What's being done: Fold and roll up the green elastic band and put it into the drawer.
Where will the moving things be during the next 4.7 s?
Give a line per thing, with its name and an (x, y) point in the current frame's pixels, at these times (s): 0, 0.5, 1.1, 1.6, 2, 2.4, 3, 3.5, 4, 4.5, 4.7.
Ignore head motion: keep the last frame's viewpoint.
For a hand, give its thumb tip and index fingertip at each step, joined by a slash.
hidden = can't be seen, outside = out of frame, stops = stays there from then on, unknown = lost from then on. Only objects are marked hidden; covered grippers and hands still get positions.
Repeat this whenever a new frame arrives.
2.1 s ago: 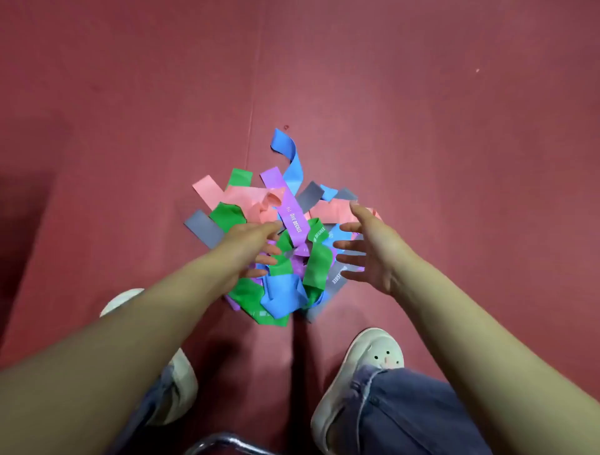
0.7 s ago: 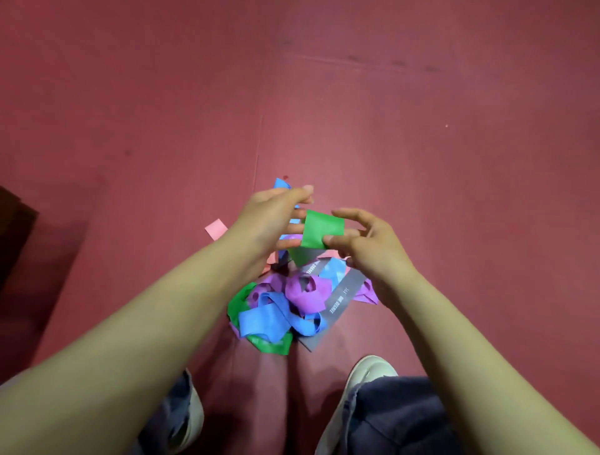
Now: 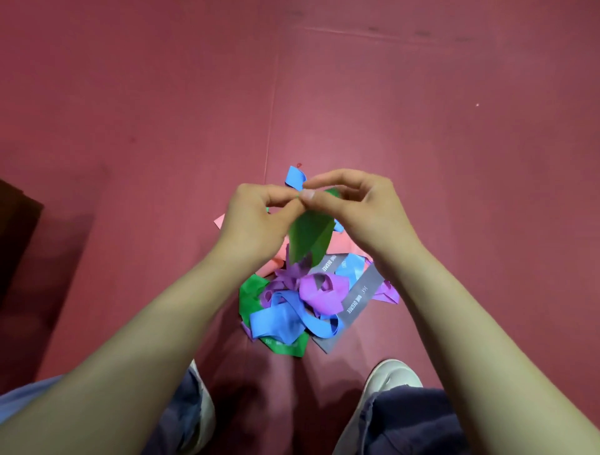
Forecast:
green elastic band: (311, 230) (306, 214) (323, 209) (302, 208) (298, 192) (298, 155) (249, 173) (234, 188) (212, 167) (199, 142) (221, 177)
purple elastic band: (295, 272) (295, 272) (295, 272) (295, 272) (295, 272) (309, 260) (290, 255) (308, 261) (291, 222) (326, 218) (330, 234)
left hand: (304, 200)/(317, 205) (304, 157)/(302, 185) (324, 187)/(329, 155) (314, 174)/(317, 179) (279, 152)/(284, 151) (300, 98)/(309, 85) (242, 128)/(248, 115) (188, 120)/(194, 110) (191, 128)/(193, 118) (193, 140)/(195, 127) (208, 151)/(209, 138)
right hand: (303, 193)/(305, 189) (306, 176)/(304, 179) (332, 162)/(327, 187) (329, 145)/(309, 164) (341, 200)/(323, 174) (319, 253)/(306, 236) (302, 252)/(308, 250) (297, 250)/(297, 252) (306, 205)/(297, 201) (345, 197)/(338, 199) (338, 220)/(333, 223)

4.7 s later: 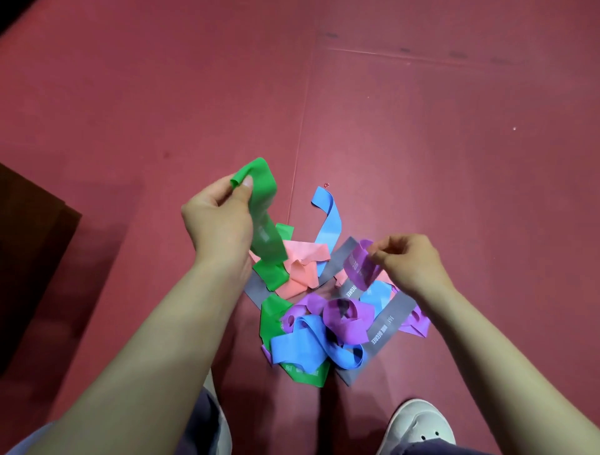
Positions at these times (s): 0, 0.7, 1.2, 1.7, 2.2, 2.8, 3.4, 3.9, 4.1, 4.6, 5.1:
green elastic band: (262, 211) (251, 236) (240, 259) (265, 239) (307, 224) (307, 243) (286, 202) (287, 227) (290, 196) (302, 225) (317, 208)
green elastic band: (272, 328) (272, 328) (269, 324) (280, 260) (335, 249) (341, 242) (323, 219) (342, 223) (358, 225) (345, 212) (338, 224)
purple elastic band: (363, 265) (339, 283) stops
left hand: (250, 182)/(253, 170) (249, 226)/(252, 217) (238, 250)/(243, 245) (264, 227)/(271, 221) (310, 200)/(325, 192) (323, 202)/(330, 197) (294, 184)/(299, 176) (282, 182)/(290, 176) (284, 181)/(291, 173) (300, 182)/(311, 179) (316, 195)/(327, 191)
right hand: (374, 254)/(369, 258) (289, 298)/(287, 289) (280, 314)/(279, 310) (301, 259)/(300, 250) (359, 225)/(355, 207) (355, 213)/(359, 206) (355, 251)/(334, 238) (376, 211)/(361, 196) (378, 209)/(355, 183) (363, 206)/(351, 182) (352, 213)/(339, 199)

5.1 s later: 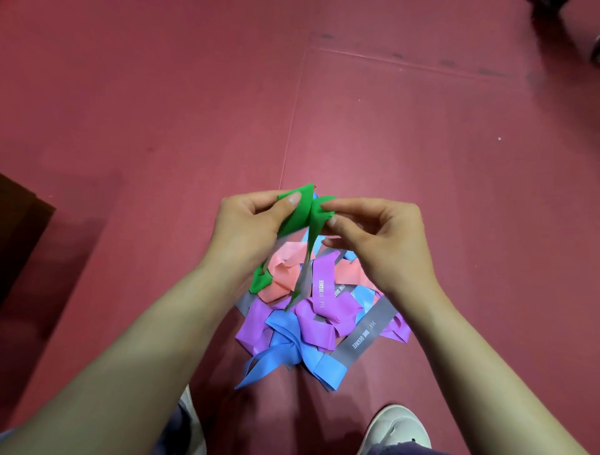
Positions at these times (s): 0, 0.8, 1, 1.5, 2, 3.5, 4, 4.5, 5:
green elastic band: (296, 212) (303, 245) (312, 250) (325, 238) (317, 247) (220, 265) (262, 230) (289, 249) (337, 200)
green elastic band: (317, 230) (326, 241) (328, 250) (330, 238) (319, 248) (221, 265) (265, 225) (291, 249) (339, 200)
green elastic band: (261, 280) (261, 280) (261, 280) (261, 280) (261, 280) (254, 273) (285, 254) (317, 249) (344, 236)
left hand: (296, 199)/(308, 195) (309, 204)/(331, 218) (317, 206)/(343, 228) (319, 201)/(342, 213) (316, 213)/(330, 209) (217, 249)/(224, 251) (270, 188)/(282, 195) (301, 188)/(312, 195) (335, 192)/(336, 212)
right hand: (332, 219)/(319, 204) (320, 218)/(327, 215) (325, 214)/(335, 211) (325, 210)/(336, 197) (333, 207)/(335, 205) (267, 286)/(265, 289) (302, 218)/(294, 211) (342, 213)/(333, 199) (349, 205)/(356, 205)

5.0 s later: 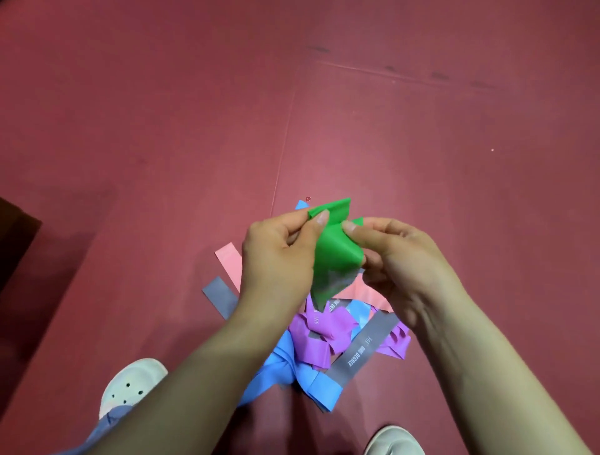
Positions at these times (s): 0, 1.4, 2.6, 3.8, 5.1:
green elastic band: (328, 220) (309, 240) (329, 254) (289, 218) (238, 222)
green elastic band: (330, 220) (311, 239) (329, 254) (289, 218) (238, 222)
green elastic band: (336, 258) (332, 235) (331, 249) (284, 220) (236, 229)
left hand: (325, 212)/(327, 232) (314, 211)/(328, 212) (335, 219)/(350, 230) (277, 171)/(287, 166) (231, 198)/(239, 203)
right hand: (341, 226)/(348, 225) (343, 212)/(345, 210) (341, 216)/(353, 222) (346, 193)/(350, 192) (282, 360)/(306, 315)

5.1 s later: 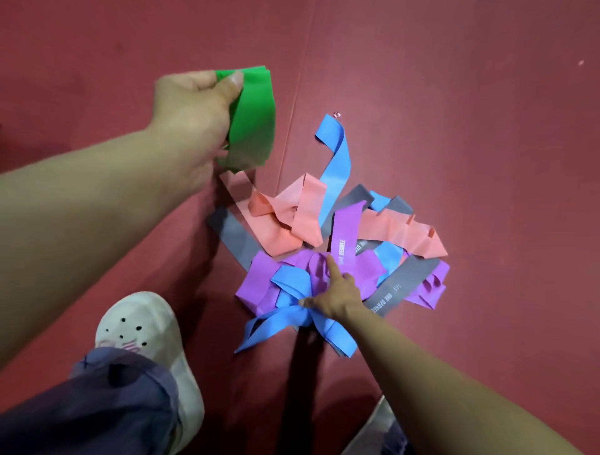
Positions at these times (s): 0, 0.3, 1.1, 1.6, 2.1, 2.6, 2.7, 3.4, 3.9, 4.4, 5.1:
green elastic band: (250, 119) (272, 167) (280, 141) (295, 156) (328, 152) (303, 129) (301, 131) (311, 131) (364, 143) (329, 157) (353, 147)
green elastic band: (250, 119) (272, 167) (280, 141) (295, 156) (328, 152) (303, 129) (301, 131) (311, 131) (364, 143) (329, 157) (353, 147)
green elastic band: (250, 119) (272, 167) (280, 141) (295, 156) (328, 152) (303, 129) (301, 131) (311, 131) (364, 143) (329, 157) (353, 147)
green elastic band: hidden hidden hidden hidden (310, 267) (335, 272) (339, 270) (354, 279) (351, 270) (383, 150) (412, 158)
purple elastic band: (345, 239) (338, 267) (299, 254) stops
blue elastic bands: (293, 308) (285, 311) (267, 305) stops
purple elastic band: (364, 272) (353, 280) (307, 203) stops
gray elastic band: (398, 288) (398, 288) (398, 288) (364, 313) (345, 317) (329, 311) stops
blue elastic band: (389, 256) (389, 256) (389, 256) (375, 261) (316, 261) (384, 250) (395, 253) stops
left hand: (240, 77)/(254, 85) (267, 104)/(281, 109) (275, 80)/(289, 93) (294, 108)/(308, 115) (327, 94)/(345, 102) (299, 69)/(316, 74) (297, 69)/(313, 76) (307, 68)/(324, 75) (365, 42)/(356, 97) (346, 49)/(377, 55) (396, 46)/(414, 52)
right hand: (298, 303)/(327, 254) (309, 303)/(307, 297) (359, 237)/(359, 214) (366, 274)/(369, 260) (304, 230)/(319, 249) (365, 278)/(371, 267) (339, 273)/(343, 257) (361, 277)/(366, 254) (401, 208)/(406, 166) (396, 95)/(399, 85) (448, 54)/(460, 59)

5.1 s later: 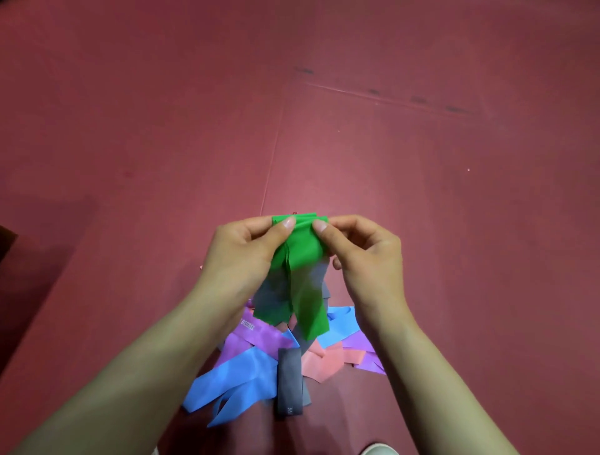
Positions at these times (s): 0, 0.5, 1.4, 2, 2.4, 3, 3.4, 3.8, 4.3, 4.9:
green elastic band: (277, 267) (284, 241) (275, 229) (276, 263) (288, 246) (291, 252) (296, 264) (297, 254) (295, 262) (296, 253)
green elastic band: (277, 267) (284, 241) (275, 229) (276, 263) (288, 246) (291, 252) (296, 264) (297, 254) (295, 262) (296, 253)
green elastic band: (277, 267) (284, 241) (275, 229) (276, 263) (288, 246) (291, 252) (296, 264) (297, 254) (295, 262) (296, 253)
green elastic band: (307, 272) (294, 245) (292, 247) (302, 261) (298, 248) (296, 257) (300, 264) (300, 258) (297, 267) (297, 254)
left hand: (292, 221)/(304, 219) (286, 212)/(299, 212) (280, 210)/(294, 215) (284, 216)/(298, 217) (280, 208)/(303, 219) (273, 213)/(298, 222) (297, 220)/(312, 223) (296, 231)/(309, 218) stops
right hand: (315, 225)/(318, 229) (303, 233)/(307, 226) (300, 237)/(296, 230) (309, 223)/(314, 225) (302, 226)/(310, 227) (295, 230)/(299, 230) (303, 226)/(305, 226) (306, 225)/(306, 226) (305, 224)/(319, 218) (309, 225)/(326, 208)

